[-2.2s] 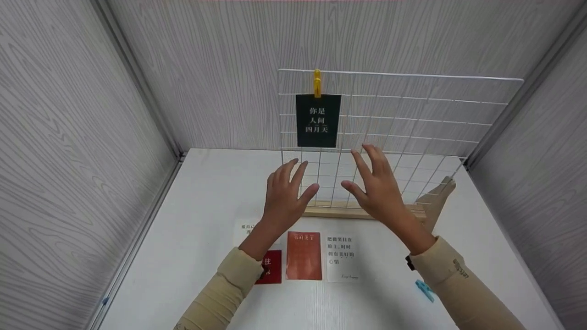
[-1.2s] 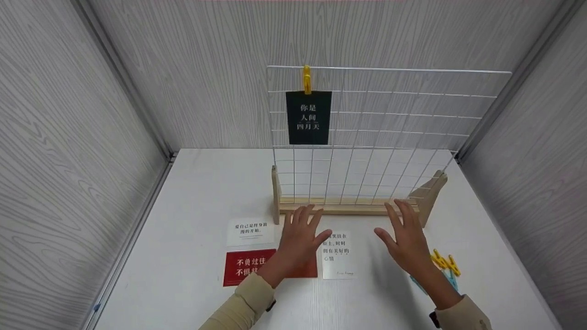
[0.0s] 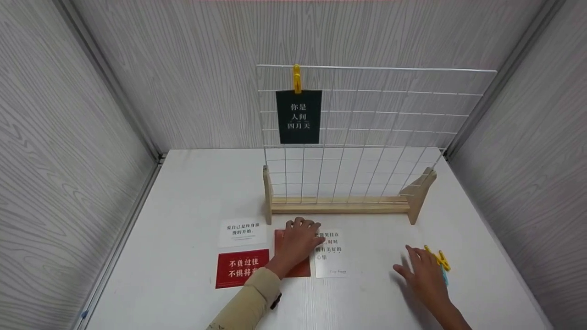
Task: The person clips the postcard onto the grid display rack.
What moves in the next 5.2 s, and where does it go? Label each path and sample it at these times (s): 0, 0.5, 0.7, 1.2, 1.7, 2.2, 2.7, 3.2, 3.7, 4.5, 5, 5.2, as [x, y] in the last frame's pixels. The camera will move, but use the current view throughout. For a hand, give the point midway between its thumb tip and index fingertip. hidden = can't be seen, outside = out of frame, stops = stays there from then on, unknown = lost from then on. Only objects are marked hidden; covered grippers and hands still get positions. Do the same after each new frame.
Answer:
white postcard with four lines of text: [331, 254] [331, 254] [331, 254] [332, 252] [333, 250] [335, 250] [334, 247] [334, 244] [335, 244] [335, 242] [339, 237] [341, 233]
light blue clothespin: hidden [407, 273] [407, 273] [408, 274] [409, 273] [408, 265] [405, 269] [406, 265] [404, 264] [406, 253] [403, 244] [401, 242]
left hand: [318, 227] [316, 231] [316, 232] [317, 229] [319, 221] [319, 218] [318, 217] [318, 214] [319, 214] [318, 212] [322, 209] [324, 204]
right hand: [396, 251] [400, 268] [401, 269] [403, 271] [407, 271] [406, 260] [403, 263] [404, 255] [405, 256] [406, 246] [403, 238] [400, 235]

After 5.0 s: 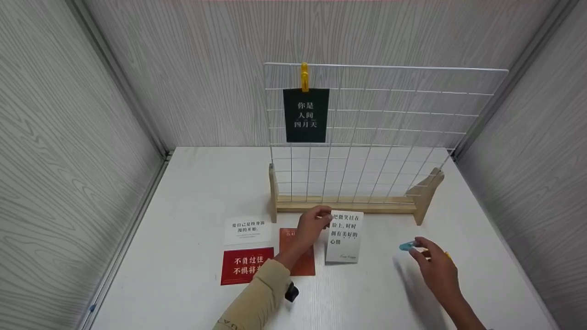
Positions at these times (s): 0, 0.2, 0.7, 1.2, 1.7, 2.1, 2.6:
white postcard with four lines of text: [344, 237] [347, 232] [352, 221] [358, 208] [363, 196] [367, 188] [368, 172]
light blue clothespin: [409, 245] [407, 243] [404, 236] [403, 221] [400, 203] [398, 192] [395, 178]
left hand: [328, 208] [330, 203] [335, 192] [341, 180] [347, 168] [350, 159] [350, 144]
right hand: [409, 238] [406, 235] [402, 229] [402, 213] [401, 195] [398, 186] [396, 173]

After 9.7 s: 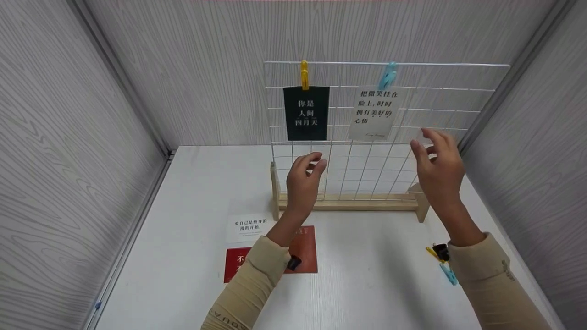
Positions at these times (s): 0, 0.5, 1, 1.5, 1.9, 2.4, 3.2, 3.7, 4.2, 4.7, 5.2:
yellow clothespin: [433, 252] [433, 252] [433, 252] [433, 252] [433, 252] [433, 252] [434, 248] [434, 246] [434, 243] [432, 238] [425, 238]
left hand: [320, 153] [308, 177] [297, 196] [293, 207] [289, 213] [285, 219] [285, 222] [285, 223] [286, 223] [289, 219] [290, 218]
right hand: [413, 132] [417, 159] [418, 187] [420, 211] [424, 223] [427, 231] [425, 237] [423, 241] [424, 238] [422, 228] [419, 226]

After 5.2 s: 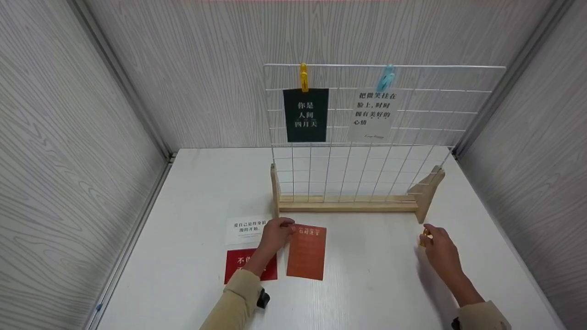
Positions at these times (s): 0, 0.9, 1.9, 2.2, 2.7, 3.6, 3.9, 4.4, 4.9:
orange-red postcard: [307, 252] [315, 248] [325, 242] [332, 237] [343, 223] [369, 198] [380, 193] [395, 184] [408, 169]
yellow clothespin: [425, 237] [416, 232] [412, 226] [414, 222] [423, 211] [435, 187] [438, 180] [444, 166] [454, 147]
left hand: [291, 220] [297, 219] [308, 215] [315, 209] [326, 196] [354, 172] [364, 165] [379, 156] [392, 142]
right hand: [418, 226] [412, 223] [410, 217] [412, 213] [422, 202] [436, 179] [439, 171] [446, 155] [458, 136]

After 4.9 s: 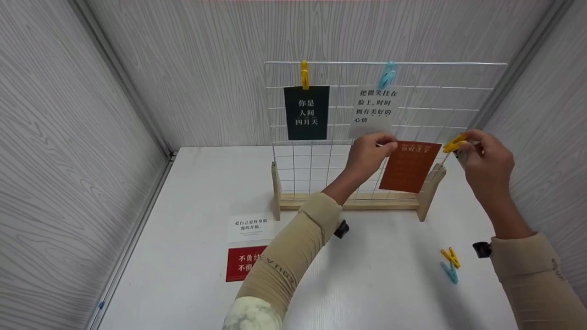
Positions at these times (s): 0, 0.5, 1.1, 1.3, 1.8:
orange-red postcard: [409, 167] [421, 151] [433, 131] [436, 129] [436, 119]
yellow clothespin: [455, 144] [462, 129] [469, 99] [466, 93] [465, 80]
left hand: [393, 140] [403, 124] [417, 104] [420, 99] [423, 89]
right hand: [459, 134] [467, 117] [477, 87] [475, 80] [470, 66]

